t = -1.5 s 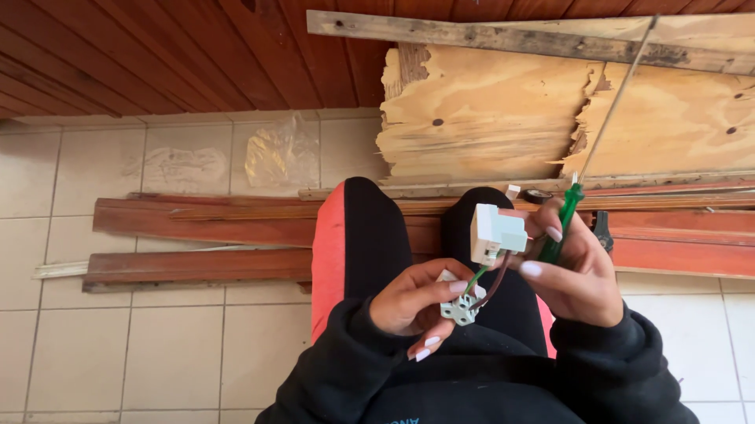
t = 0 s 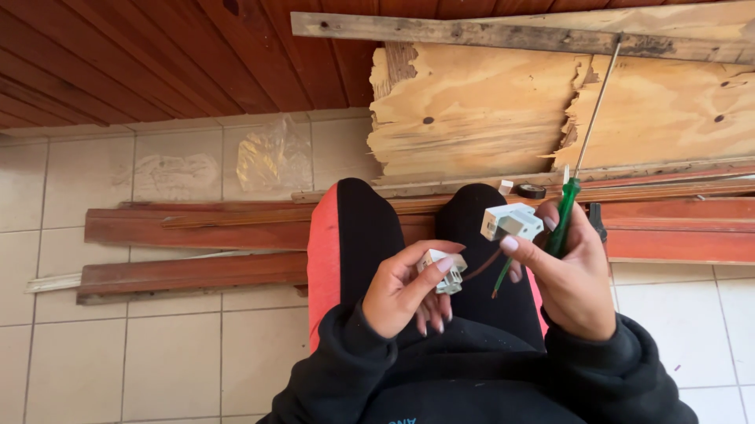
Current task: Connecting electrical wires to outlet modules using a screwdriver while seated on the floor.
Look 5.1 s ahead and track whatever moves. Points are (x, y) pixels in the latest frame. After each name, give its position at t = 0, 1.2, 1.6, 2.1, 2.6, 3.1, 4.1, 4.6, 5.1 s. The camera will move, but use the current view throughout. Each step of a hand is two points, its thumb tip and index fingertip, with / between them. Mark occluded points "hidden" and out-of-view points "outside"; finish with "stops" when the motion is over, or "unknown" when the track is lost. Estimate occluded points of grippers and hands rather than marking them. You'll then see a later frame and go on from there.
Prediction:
green-handled screwdriver: (571, 188) (531, 209) (531, 209) (530, 207) (540, 210) (554, 219) (525, 233) (519, 220) (524, 221)
white outlet module: (442, 272) (426, 249) (419, 243) (437, 253) (435, 248) (428, 262) (434, 282) (435, 257) (430, 253)
white outlet module: (511, 223) (478, 197) (482, 196) (477, 196) (500, 195) (513, 208) (505, 217) (497, 207) (496, 211)
left hand: (441, 264)/(459, 251) (419, 243)/(430, 228) (426, 248)/(421, 221) (435, 251)/(433, 227) (456, 265)/(433, 217) (470, 280)/(462, 257) (458, 271)/(457, 273) (471, 295)/(464, 273) (460, 283)/(454, 279)
right hand: (513, 247)/(544, 228) (478, 271)/(511, 251) (471, 272)/(508, 248) (482, 268)/(514, 252) (485, 263)/(520, 250) (484, 277)/(526, 261) (482, 277)/(487, 245) (485, 264)/(493, 241) (479, 269)/(490, 239)

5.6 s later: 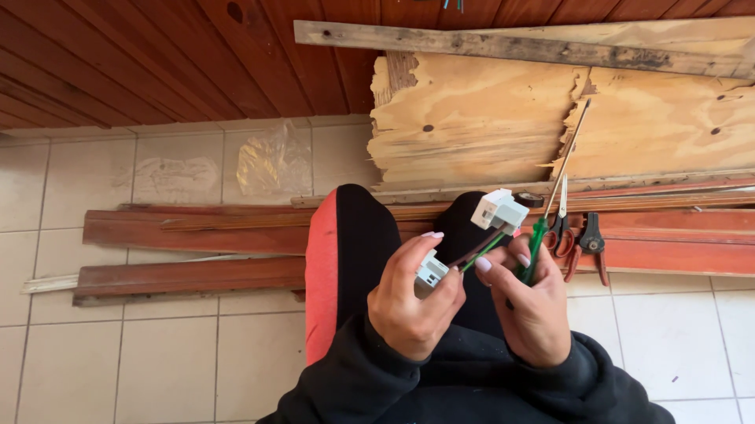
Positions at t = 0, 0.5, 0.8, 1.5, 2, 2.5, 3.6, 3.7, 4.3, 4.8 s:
green-handled screwdriver: (541, 226) (546, 227) (594, 262) (629, 309) (629, 300) (629, 313) (574, 238) (574, 238) (693, 264) (619, 270)
white outlet module: (431, 270) (439, 271) (449, 294) (451, 336) (442, 323) (439, 309) (446, 282) (447, 282) (441, 296) (440, 303)
white outlet module: (499, 211) (506, 215) (542, 244) (573, 310) (565, 292) (554, 309) (513, 235) (515, 231) (487, 239) (523, 316)
left hand: (455, 269)/(457, 266) (466, 285)/(453, 266) (467, 296)/(444, 279) (446, 377)/(453, 351) (456, 353)/(452, 360) (451, 347)/(451, 349) (449, 287)/(451, 244) (456, 287)/(451, 246) (465, 313)/(463, 266) (465, 330)/(451, 259)
right hand: (491, 272)/(517, 262) (498, 274)/(524, 261) (504, 307)/(541, 276) (513, 353)/(580, 296) (504, 337)/(576, 283) (492, 340)/(568, 303) (482, 289)/(525, 257) (484, 289)/(532, 267) (546, 304)/(607, 278) (519, 313)/(588, 299)

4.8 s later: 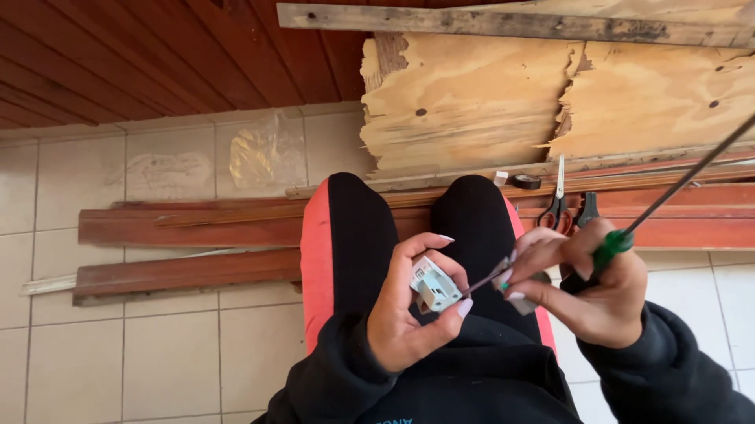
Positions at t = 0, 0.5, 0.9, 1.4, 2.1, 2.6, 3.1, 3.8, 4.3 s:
green-handled screwdriver: (616, 243) (553, 307) (576, 276) (551, 241) (573, 205) (596, 276) (578, 294) (547, 294) (536, 287)
white outlet module: (435, 286) (435, 301) (443, 290) (462, 275) (440, 272) (469, 311) (469, 312) (470, 317) (468, 310)
white outlet module: (520, 294) (533, 300) (545, 306) (541, 291) (538, 273) (573, 342) (577, 347) hidden hidden
left hand: (462, 311)/(445, 241) (451, 332)/(456, 258) (463, 324)/(465, 283) (464, 291)/(468, 276) (449, 299)/(440, 256) (478, 349)/(462, 301) (478, 351)/(462, 302) (481, 354)/(468, 299) (470, 345)/(467, 294)
right hand: (516, 293)/(585, 274) (492, 318)/(515, 313) (494, 303)/(540, 247) (496, 293)/(515, 276) (507, 287)/(556, 259) (523, 340)/(549, 290) (520, 338)/(531, 317) (516, 328)/(522, 312) (510, 328)/(508, 307)

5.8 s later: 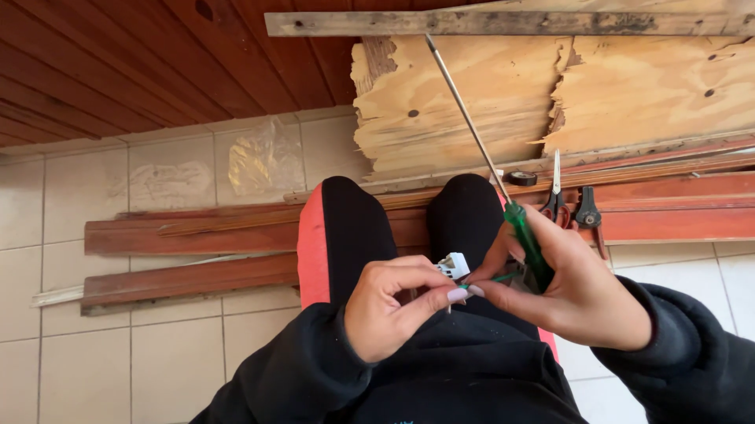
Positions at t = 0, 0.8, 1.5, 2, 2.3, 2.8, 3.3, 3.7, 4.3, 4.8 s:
green-handled screwdriver: (514, 212) (561, 215) (599, 297) (552, 272) (551, 270) (541, 269) (524, 276) (508, 289) (508, 241) (499, 241)
white outlet module: (452, 267) (442, 274) (447, 288) (444, 289) (446, 290) (446, 292) (448, 294) (446, 297) (443, 300) (426, 286)
white outlet module: (514, 273) (533, 278) (534, 277) (552, 317) (554, 317) (550, 315) (545, 309) (542, 304) (538, 298) (502, 301)
left hand: (454, 298)/(459, 297) (459, 313)/(445, 250) (453, 323)/(445, 272) (448, 317)/(444, 273) (452, 321)/(445, 276) (453, 317)/(447, 274) (452, 318)/(447, 275) (457, 327)/(448, 274) (460, 322)/(456, 265) (446, 296)/(438, 244)
right hand: (486, 293)/(516, 263) (498, 297)/(516, 254) (503, 303)/(541, 275) (504, 307)/(524, 270) (503, 303)/(528, 254) (500, 300)/(513, 271) (496, 301)/(501, 282) (485, 301)/(496, 290) (496, 298)/(494, 272) (468, 291)/(498, 278)

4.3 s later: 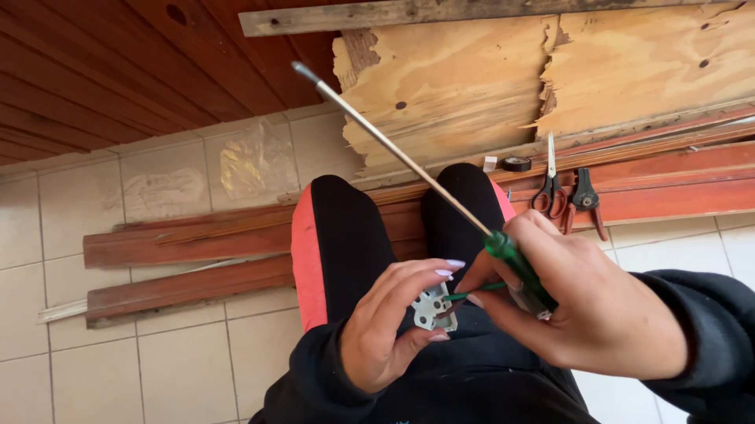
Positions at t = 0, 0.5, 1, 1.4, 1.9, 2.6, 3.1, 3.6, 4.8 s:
green-handled screwdriver: (498, 243) (489, 242) (496, 243) (484, 226) (434, 200) (455, 176) (463, 180) (493, 188) (524, 168)
white outlet module: (433, 309) (416, 293) (413, 294) (410, 282) (370, 249) (395, 220) (379, 187) (400, 185) (390, 102)
white outlet module: (531, 302) (495, 305) (465, 307) (440, 301) (401, 277) (405, 269) (408, 242) (427, 238) (411, 137)
left hand: (451, 331)/(445, 271) (439, 301)/(426, 249) (435, 297)/(431, 278) (418, 298)/(419, 248) (380, 266)/(390, 241) (401, 251)/(404, 205) (393, 204)/(380, 173) (412, 211)/(404, 169) (398, 126)/(391, 88)
right hand: (488, 303)/(485, 276) (460, 295)/(489, 282) (454, 292)/(484, 284) (439, 289)/(470, 268) (404, 258)/(427, 239) (417, 236)/(438, 211) (407, 233)/(442, 212) (426, 224)/(467, 219) (544, 201)/(550, 172)

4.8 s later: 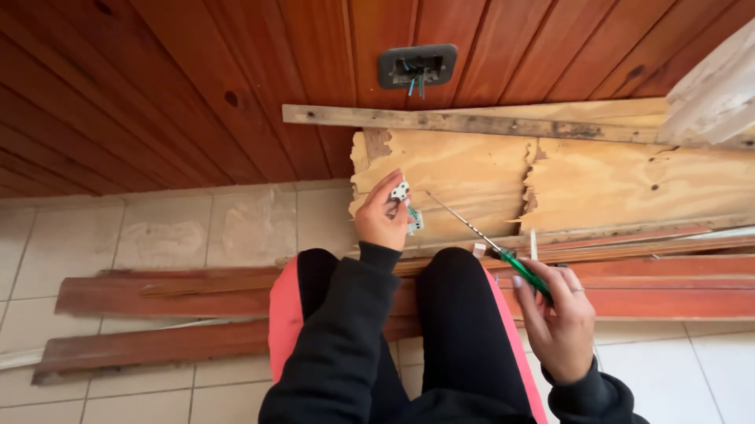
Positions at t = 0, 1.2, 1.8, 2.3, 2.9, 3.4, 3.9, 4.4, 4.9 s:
green-handled screwdriver: (506, 256) (475, 259) (471, 259) (470, 258) (469, 257) (472, 262) (471, 261) (475, 263) (478, 273)
white outlet module: (400, 191) (404, 205) (404, 206) (405, 206) (403, 203) (406, 206) (407, 206) (408, 208) (406, 194)
white outlet module: (414, 220) (412, 227) (411, 227) hidden hidden (415, 229) (414, 231) (422, 233) (431, 236)
left hand: (404, 210)/(402, 180) (403, 219)/(408, 190) (402, 220)/(408, 192) (401, 218)/(409, 191) (400, 215)/(407, 189) (405, 219)/(411, 193) (405, 220)/(412, 192) (407, 221)/(415, 195) (411, 214)/(427, 199)
right hand: (522, 284)/(526, 261) (496, 279)/(492, 261) (487, 285)/(495, 268) (488, 282)/(493, 263) (485, 275)/(491, 263) (483, 282)/(493, 265) (480, 273)/(489, 266) (485, 273)/(491, 262) (494, 270)/(485, 296)

